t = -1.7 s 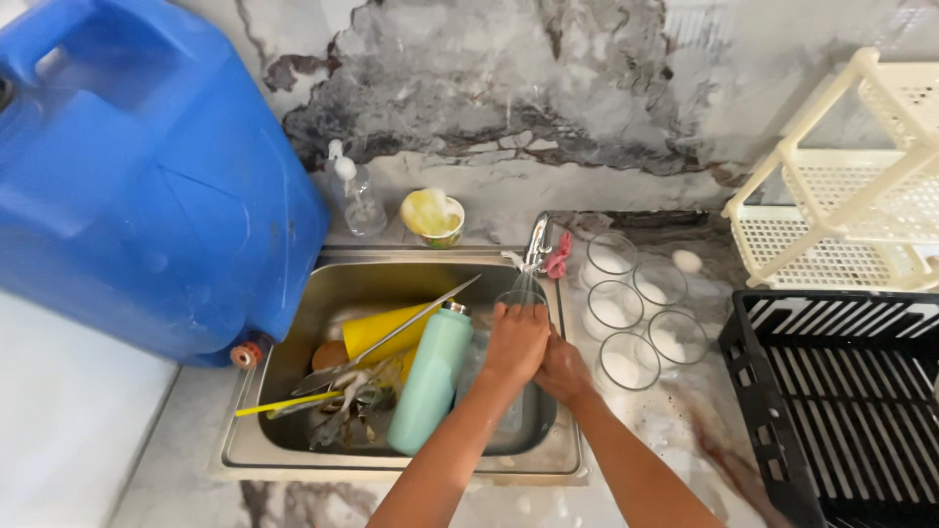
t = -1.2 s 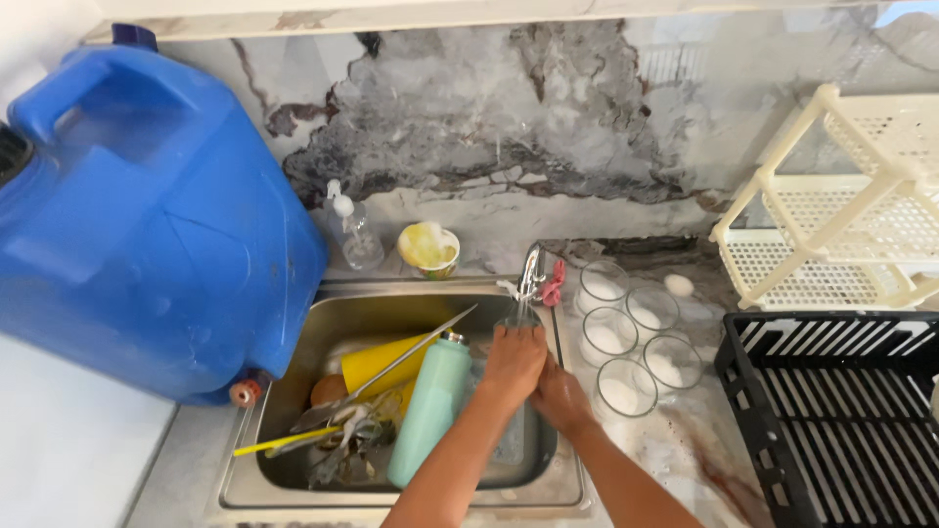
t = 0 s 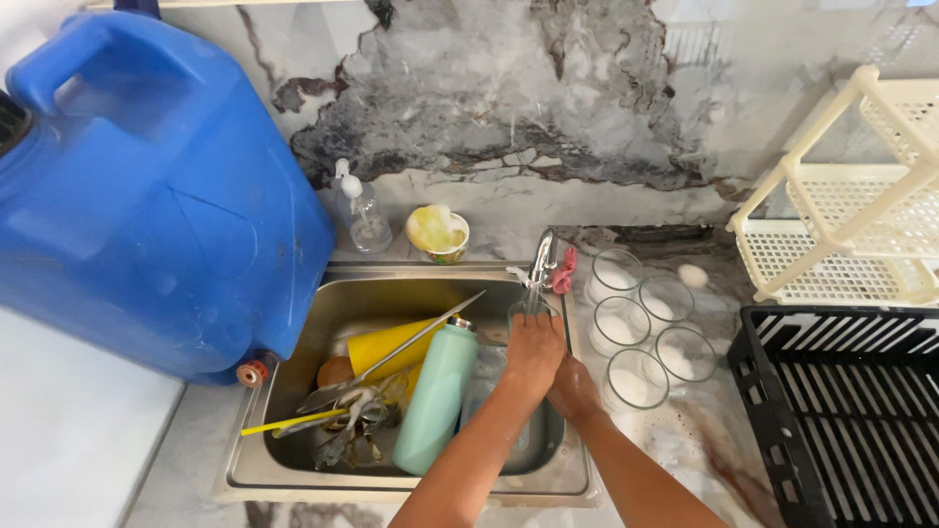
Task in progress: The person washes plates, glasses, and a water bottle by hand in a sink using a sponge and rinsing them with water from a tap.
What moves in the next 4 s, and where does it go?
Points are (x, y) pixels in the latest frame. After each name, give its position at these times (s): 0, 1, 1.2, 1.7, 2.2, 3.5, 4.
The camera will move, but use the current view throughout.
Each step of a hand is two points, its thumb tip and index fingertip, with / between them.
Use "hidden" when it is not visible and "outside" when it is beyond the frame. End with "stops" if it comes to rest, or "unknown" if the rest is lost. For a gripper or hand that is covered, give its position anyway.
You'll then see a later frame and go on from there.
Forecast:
clear drinking glass: (533, 318) (534, 320) (533, 318) (520, 331) (538, 323) (528, 338) (524, 314)
left hand: (560, 346)/(555, 340) (558, 343)/(554, 340) (558, 344)/(554, 342) (536, 362)/(540, 343) (547, 362)/(550, 347) (540, 371)/(546, 354) (509, 438)/(504, 438)
right hand: (560, 376)/(550, 373) (561, 374)/(553, 373) (561, 376)/(553, 377) (545, 380)/(552, 339) (551, 376)/(555, 349) (537, 321)/(512, 330) (539, 295)/(507, 301)

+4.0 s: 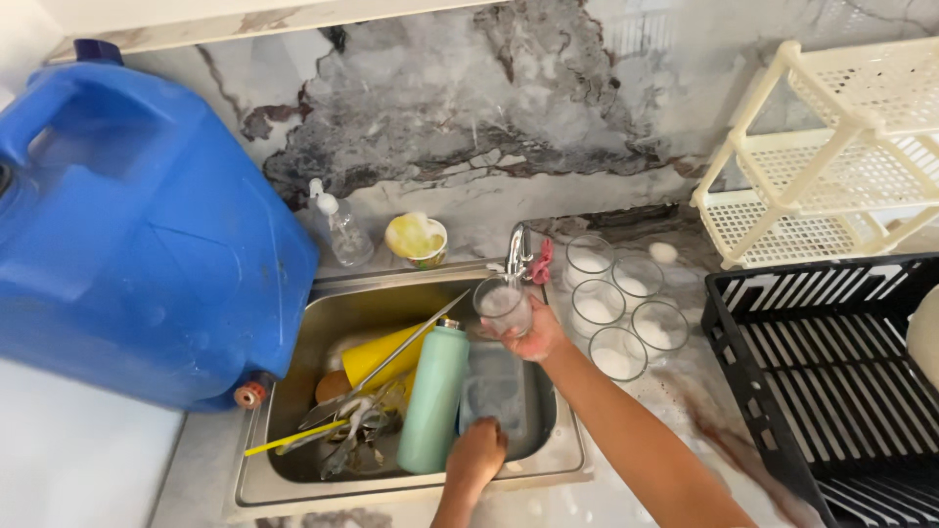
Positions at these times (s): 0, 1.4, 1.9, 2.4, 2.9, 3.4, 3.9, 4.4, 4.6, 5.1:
clear drinking glass: (503, 308) (470, 295) (473, 314) (485, 333) (507, 314) (520, 313) (519, 305) (521, 313) (515, 309) (512, 317)
right hand: (515, 288)/(486, 298) (456, 330)/(448, 311) (479, 342)/(467, 333) (490, 308)/(492, 311) (538, 306)/(511, 309) (521, 317)/(507, 315) (523, 293)/(516, 300) (528, 307)/(516, 317) (524, 304)/(507, 317) (525, 312)/(501, 326)

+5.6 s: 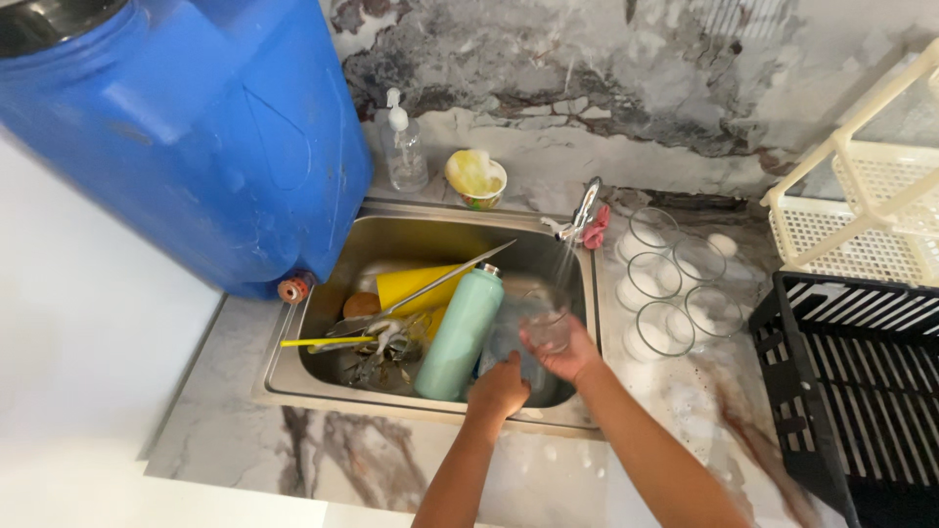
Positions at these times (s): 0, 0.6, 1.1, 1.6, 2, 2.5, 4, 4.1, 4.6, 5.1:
clear drinking glass: (544, 321) (524, 339) (522, 342) (542, 359) (872, 276) outside (920, 129) stops
clear drinking glass: (660, 330) (660, 330) (660, 330) (660, 330) (660, 330) (660, 330) (660, 330) (660, 330) (657, 335) (555, 302)
left hand: (526, 388)/(515, 368) (547, 365)/(507, 335) (525, 355)/(504, 338) (509, 350)/(513, 365) (518, 375)/(516, 383) (514, 380)/(511, 384) (513, 383)/(512, 387) (514, 383)/(512, 387) (526, 381)/(521, 381) (536, 374)/(522, 343)
right hand: (554, 310)/(528, 318) (537, 337)/(527, 340) (531, 354)/(541, 325) (546, 348)/(548, 337) (911, 247)/(860, 257) outside (902, 240)/(909, 212) (817, 267)/(811, 246) (675, 373)/(670, 368) (555, 320)/(561, 323)

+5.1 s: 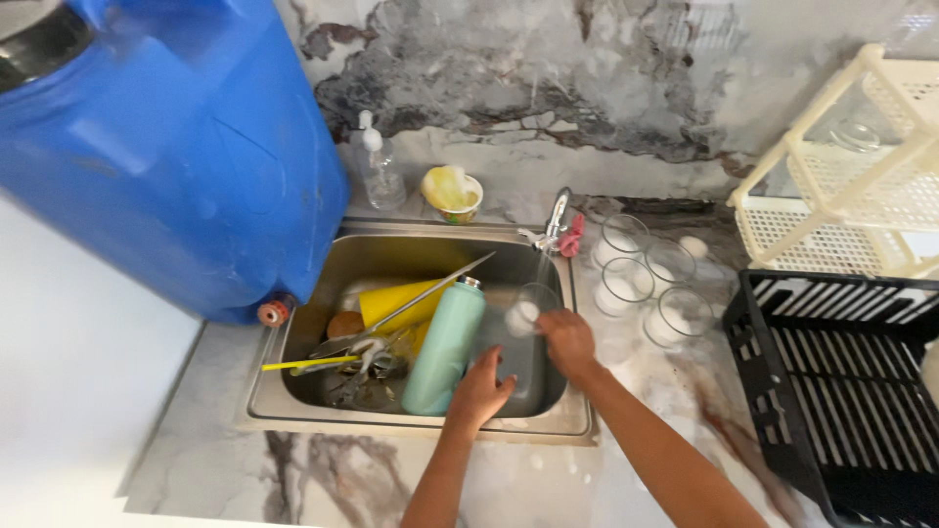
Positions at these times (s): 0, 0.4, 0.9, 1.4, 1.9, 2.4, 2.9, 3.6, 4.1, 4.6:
clear drinking glass: (531, 309) (526, 312) (527, 315) (527, 337) (527, 359) (524, 356) (521, 352) (516, 367) (507, 369) (526, 331)
translucent plastic container: (503, 348) (503, 348) (505, 355) (511, 349) (528, 327) (532, 321) (532, 318) (533, 317) (536, 310) (543, 313)
left hand: (517, 382)/(503, 352) (517, 389)/(512, 380) (509, 392)/(494, 365) (504, 361)/(507, 370) (508, 348)/(498, 348) (523, 365)/(526, 363) (524, 387)/(515, 400) (519, 411)/(497, 403) (510, 415)/(511, 398) (495, 338)/(503, 341)

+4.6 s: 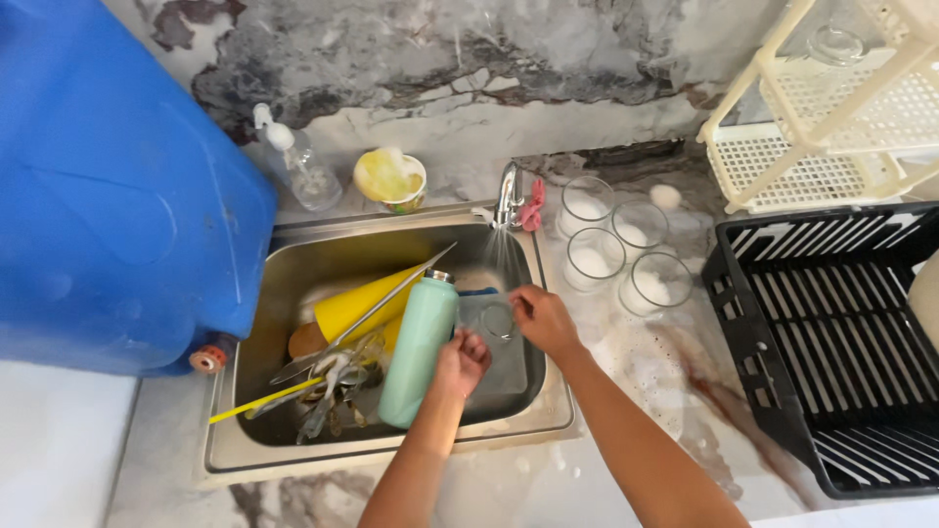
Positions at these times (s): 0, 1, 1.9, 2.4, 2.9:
clear drinking glass: (491, 326) (502, 316) (509, 260) (516, 263) (504, 271)
translucent plastic container: (489, 342) (512, 443) stops
left hand: (466, 328)/(474, 330) (480, 301)/(490, 290) (544, 279)/(530, 283) (552, 279)/(541, 279) (548, 287)/(535, 287)
right hand: (512, 306)/(506, 303) (498, 307)/(499, 268) (501, 326)/(508, 301) (511, 308)/(511, 299) (510, 316)/(512, 311)

